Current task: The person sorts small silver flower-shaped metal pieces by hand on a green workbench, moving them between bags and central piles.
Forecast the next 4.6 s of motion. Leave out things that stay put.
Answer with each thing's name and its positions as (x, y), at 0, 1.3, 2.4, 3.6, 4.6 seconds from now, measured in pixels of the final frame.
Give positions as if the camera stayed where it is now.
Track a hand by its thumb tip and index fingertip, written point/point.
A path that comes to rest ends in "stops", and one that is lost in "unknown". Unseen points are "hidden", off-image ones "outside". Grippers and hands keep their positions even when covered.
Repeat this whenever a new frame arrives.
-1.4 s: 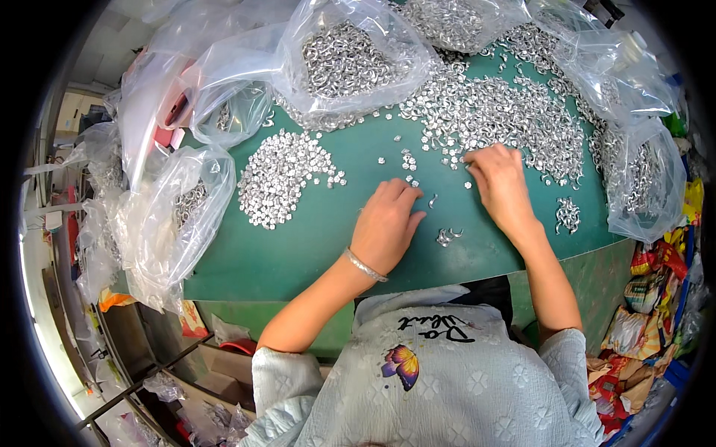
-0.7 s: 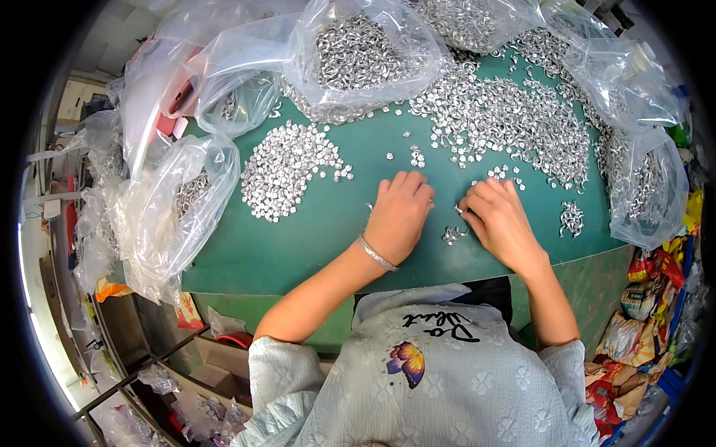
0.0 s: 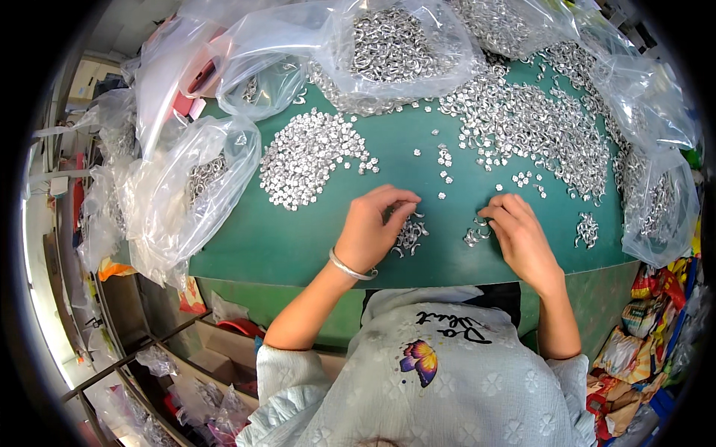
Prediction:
left hand: (409, 208)/(416, 201) (465, 227)/(470, 211) (390, 238)/(377, 200) (412, 258)/(389, 213) (423, 262)/(408, 214)
right hand: (492, 226)/(488, 215) (482, 237)/(486, 226) (444, 244)/(447, 220) (421, 228)/(421, 220) (446, 243)/(430, 228)

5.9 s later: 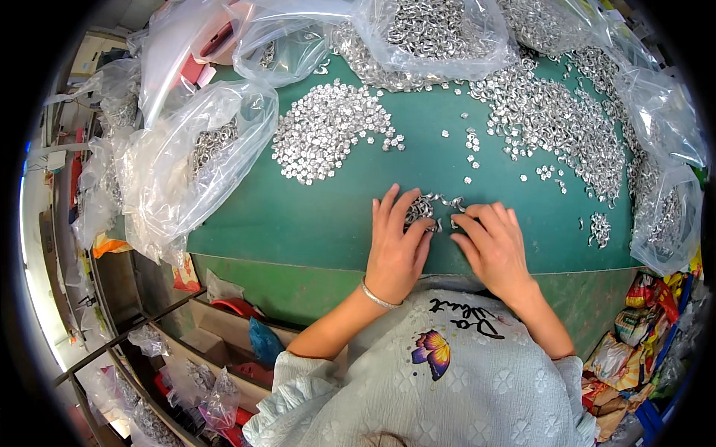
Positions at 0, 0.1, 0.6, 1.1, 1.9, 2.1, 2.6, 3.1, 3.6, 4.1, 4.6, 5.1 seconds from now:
bunch of curved silver metal pieces: (421, 212) (421, 212) (423, 210) (425, 209) (419, 214) (414, 215) (386, 208) (355, 200) (345, 208) stops
small group of silver flower pieces: (472, 144) (472, 144) (472, 144) (472, 144) (472, 144) (472, 144) (472, 144) (472, 144) (467, 146) (397, 143) hidden hidden
left hand: (424, 236)/(431, 222) (424, 235)/(428, 222) (425, 236)/(425, 209) (430, 230)/(424, 188) (405, 249)/(397, 208) (413, 247)/(401, 203) (411, 219)/(412, 208) (390, 218)/(384, 193) (475, 209)/(485, 184) (439, 155)/(445, 140) (423, 153)/(427, 138) (429, 165)/(433, 135)
right hand: (457, 237)/(456, 216) (450, 238)/(450, 215) (462, 254)/(455, 238) (579, 229)/(583, 221) (460, 221)/(461, 193) (437, 231)/(434, 205) (527, 192)/(535, 174) (482, 173)/(491, 150) (478, 146)/(473, 131) (468, 170)/(466, 163) (479, 160)/(477, 152) (472, 152)/(471, 144)

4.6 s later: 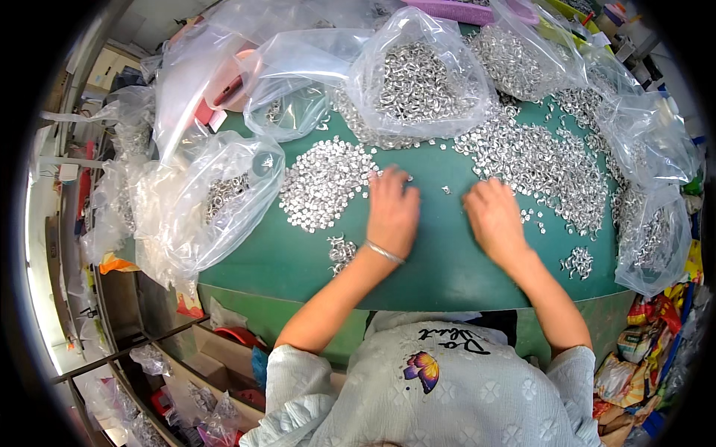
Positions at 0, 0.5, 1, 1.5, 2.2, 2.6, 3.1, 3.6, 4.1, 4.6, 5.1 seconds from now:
left hand: (414, 201)/(418, 189) (420, 213)/(423, 186) (418, 206)/(414, 175) (431, 208)/(438, 174) (463, 215)/(479, 198) (459, 193)/(466, 165) (462, 220)/(474, 204) (463, 214)/(470, 207) (461, 251)/(468, 243) (480, 257)/(486, 244) (474, 264)/(482, 231)
right hand: (465, 207)/(464, 199) (458, 200)/(457, 192) (509, 6)/outside (528, 215)/(546, 184) (500, 236)/(506, 210) (500, 219)/(502, 206) (507, 221)/(509, 210) (520, 205)/(522, 198) (513, 207)/(515, 200) (505, 252)/(512, 243) (505, 263)/(512, 243)

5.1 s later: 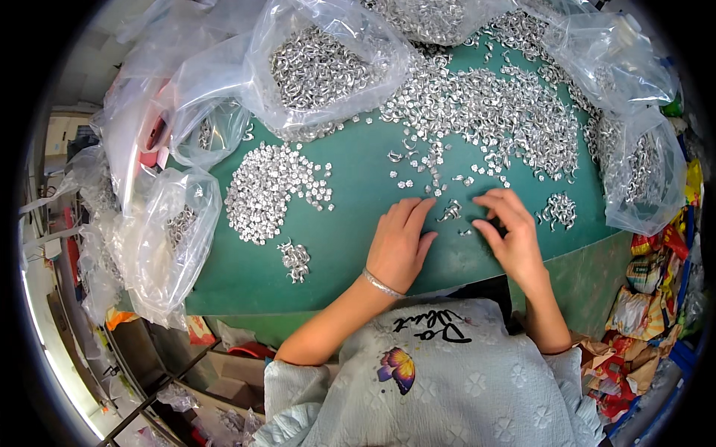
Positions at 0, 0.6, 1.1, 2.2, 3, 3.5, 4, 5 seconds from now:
small cluster of curved silver pieces: (451, 211) (459, 225) (413, 231) (408, 218) (417, 220) (422, 221) hidden hidden
left hand: (437, 237)/(435, 201) (462, 237)/(462, 204) (414, 256)/(390, 210) (316, 298)/(295, 290) (378, 259)/(367, 237) (426, 239)/(428, 222) (334, 252)/(337, 239) (390, 232)/(392, 202)
right hand: (471, 229)/(474, 206) (484, 216)/(484, 204) (487, 208)/(487, 196) (407, 235)/(403, 223) (400, 226)/(397, 216) (539, 203)/(540, 197) (406, 210)/(397, 174) (436, 204)/(437, 196)

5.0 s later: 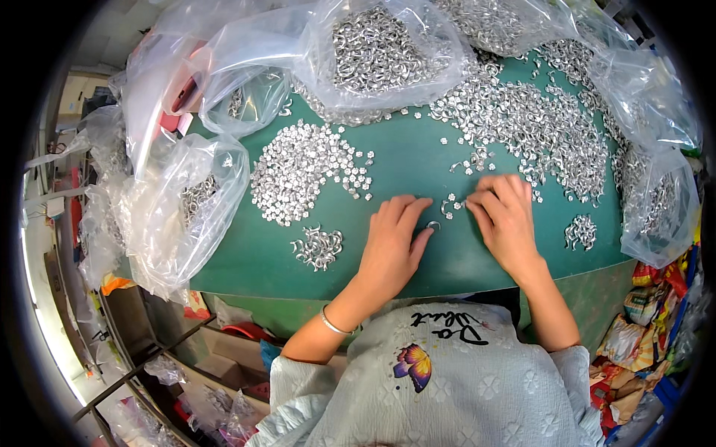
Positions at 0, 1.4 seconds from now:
left hand: (422, 229)/(430, 199) (425, 253)/(425, 231)
right hand: (470, 208)/(473, 201) (460, 248)/(461, 241)

